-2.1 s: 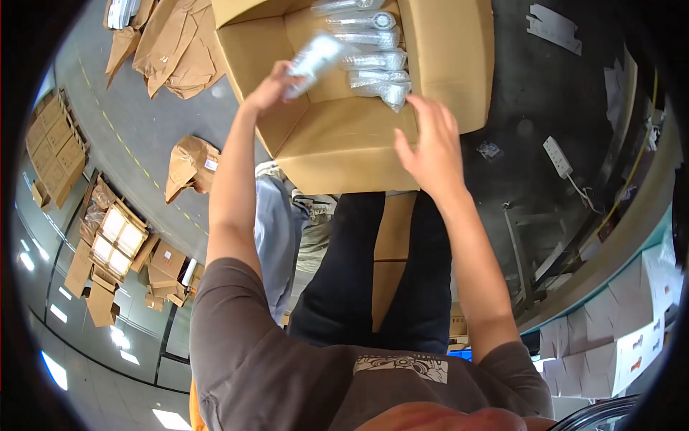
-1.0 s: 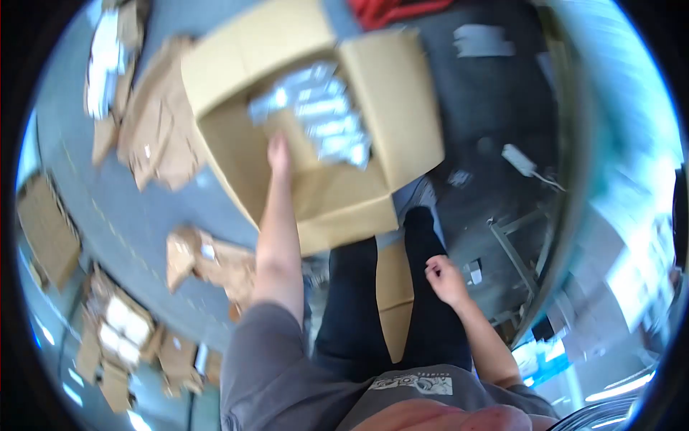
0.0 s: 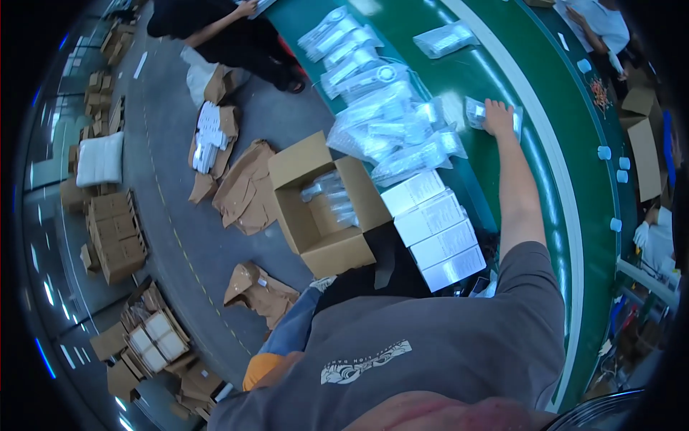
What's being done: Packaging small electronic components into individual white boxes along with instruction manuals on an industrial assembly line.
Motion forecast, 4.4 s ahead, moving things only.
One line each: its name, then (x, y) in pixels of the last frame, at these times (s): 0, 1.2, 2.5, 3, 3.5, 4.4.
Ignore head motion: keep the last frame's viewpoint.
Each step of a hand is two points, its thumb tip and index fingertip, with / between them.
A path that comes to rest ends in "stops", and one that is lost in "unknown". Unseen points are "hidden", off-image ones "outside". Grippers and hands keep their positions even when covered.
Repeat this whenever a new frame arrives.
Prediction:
bubble-wrapped handheld fan: (493, 116) (498, 178) (517, 242) stops
bubble-wrapped handheld fan: (445, 40) (445, 40) outside (539, 217) stops
white product box: hidden hidden outside outside outside (350, 304)
white product box: hidden hidden hidden outside outside (279, 223)
left hand: (324, 278)/(323, 281) (308, 317)/(308, 313) (304, 174)/(307, 180) (303, 33)/(300, 35) (295, 35)/(291, 35) (266, 223)/(283, 199)
right hand: (486, 120)/(489, 102) (496, 184)/(504, 167) outside outside outside (326, 223)/(333, 214)

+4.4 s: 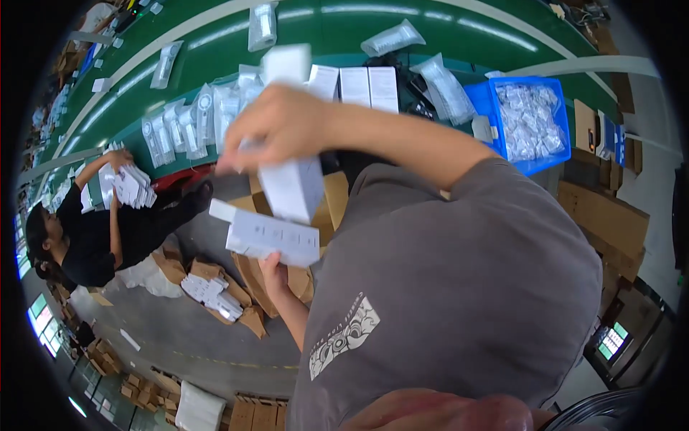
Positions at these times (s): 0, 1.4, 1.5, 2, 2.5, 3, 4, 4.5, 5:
bubble-wrapped handheld fan: (392, 39) (392, 39) (392, 39) (392, 39) (410, 53) (450, 76) (386, 178) (405, 169) (401, 175)
bunch of bubble-wrapped fans: (445, 89) (445, 89) (445, 89) (445, 89) (445, 89) (445, 89) (437, 88) (433, 87) (453, 106)
white product box: (289, 162) (486, 58) (485, 61) (477, 70) stops
white product box: (271, 237) (420, 88) (420, 90) (415, 83) (401, 125) (368, 129) (362, 94) stops
left hand: (273, 254)/(264, 232) (420, 116)/(400, 96) (420, 115)/(398, 96) (422, 106)/(395, 93) (414, 144)/(378, 131) (396, 144)/(356, 129) (401, 182)/(392, 165) (423, 177)/(411, 158) (418, 181)/(404, 166)
right hand: (236, 166)/(237, 160) (455, 57)/(461, 59) (453, 60)/(460, 62) (463, 64)/(461, 57) (434, 42)/(419, 36) (468, 61)/(452, 48) (441, 106)/(461, 87) (438, 99)/(447, 93) (466, 124)/(461, 107)

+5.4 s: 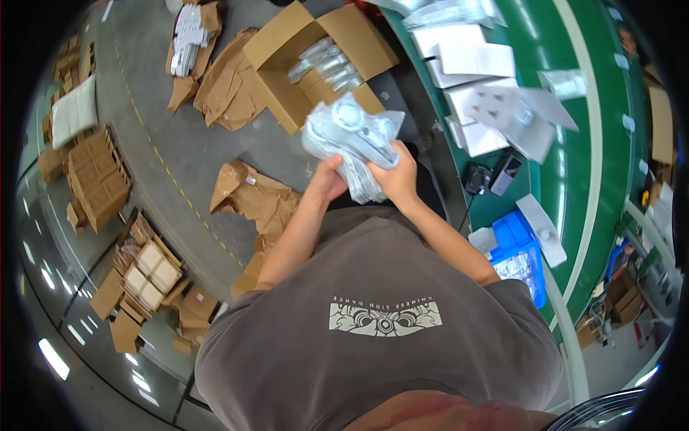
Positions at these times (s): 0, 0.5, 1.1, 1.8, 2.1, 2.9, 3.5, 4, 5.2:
bubble-wrapped handheld fan: (332, 145) (289, 102) (317, 72) hidden hidden hidden hidden hidden hidden
bubble-wrapped handheld fan: (563, 84) hidden hidden hidden hidden (570, 134) (622, 221) (319, 173) (301, 96)
bunch of bubble-wrapped fans: (364, 131) (318, 89) (353, 102) (344, 77) stops
left hand: (342, 159)/(360, 137) (317, 107)/(308, 99) (322, 79)/(320, 69) (344, 98)/(348, 83) (355, 89)/(349, 86) (366, 146)/(366, 150) (444, 200)/(456, 161) (332, 160)/(325, 152) (300, 99)/(296, 89)
right hand: (374, 164)/(382, 149) (328, 121)/(340, 107) (360, 122)/(362, 114) (332, 103)/(342, 92) (348, 143)/(353, 140) (574, 131)/(576, 151) (603, 219)/(617, 209) (612, 99)/(613, 96) (520, 76)/(524, 63)

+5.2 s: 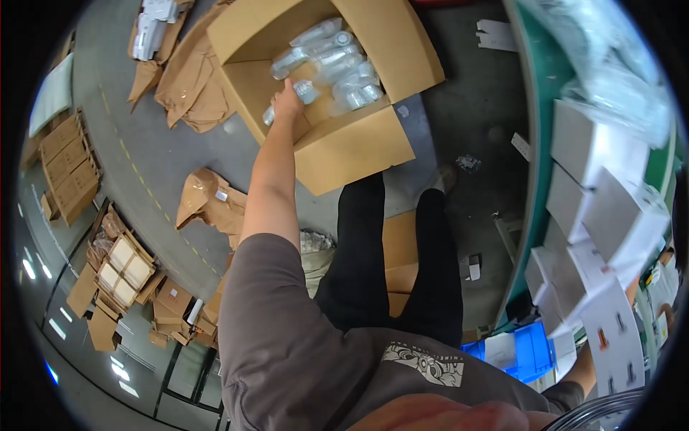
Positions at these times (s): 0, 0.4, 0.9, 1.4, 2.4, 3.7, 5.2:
bubble-wrapped handheld fan: (291, 100) (314, 66) (311, 77) (311, 77) hidden hidden hidden
bubble-wrapped handheld fan: hidden hidden (663, 265) (553, 319) (531, 331) stops
white product box: (565, 364) (565, 364) (565, 364) (565, 364) (567, 374) (538, 413) outside
left hand: (288, 105)/(283, 88) (307, 88)/(299, 79) (307, 258)/(313, 251) (280, 252)/(284, 237) (457, 267)/(457, 239) (553, 415)/(560, 392) outside/(557, 409)
right hand: (612, 170)/(619, 152) (602, 168)/(607, 143) (659, 269)/(671, 259) (539, 331)/(543, 322) (566, 384)/(561, 384) (491, 333)/(495, 330) outside

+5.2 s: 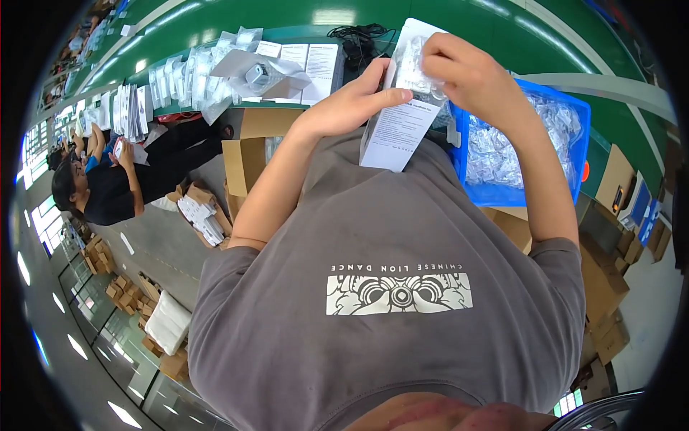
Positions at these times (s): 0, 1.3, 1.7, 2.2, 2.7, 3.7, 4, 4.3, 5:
white product box: (403, 113) (393, 109) (384, 109) (378, 110) (387, 109) (367, 96) (357, 100) (356, 104) (363, 97)
left hand: (411, 94)/(402, 73) (393, 121)/(379, 63) (380, 122)/(374, 87) (373, 116)/(362, 80) (389, 115)/(386, 80) (368, 82)/(382, 52) (361, 84)/(370, 56) (359, 80)/(340, 45) (366, 93)/(350, 38)
right hand: (436, 77)/(426, 69) (395, 112)/(401, 106) (386, 89)/(376, 80) (393, 86)/(379, 77) (410, 72)/(400, 60) outside (377, 25)/(364, 10) (361, 45)/(355, 34) (368, 66)/(352, 42)

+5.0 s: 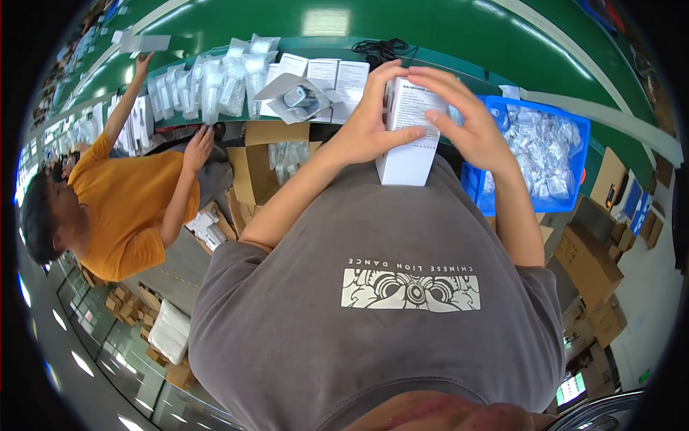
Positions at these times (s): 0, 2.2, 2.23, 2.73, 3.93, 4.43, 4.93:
white product box: (410, 131) (266, 92) stops
white product box: (296, 98) (378, 146) (382, 148) (369, 143) (411, 161) (410, 155) (407, 155)
left hand: (422, 135)/(405, 75) (387, 139)/(365, 90) (388, 143)/(368, 92) (364, 117)/(353, 89) (431, 164)/(417, 81) (429, 150)/(391, 89) (429, 147)/(392, 95)
right hand: (432, 114)/(415, 86) (388, 130)/(390, 117) (392, 129)/(394, 120) (515, 124)/(529, 120) (443, 137)/(442, 130) (445, 127)/(436, 115) (425, 155)/(436, 140)

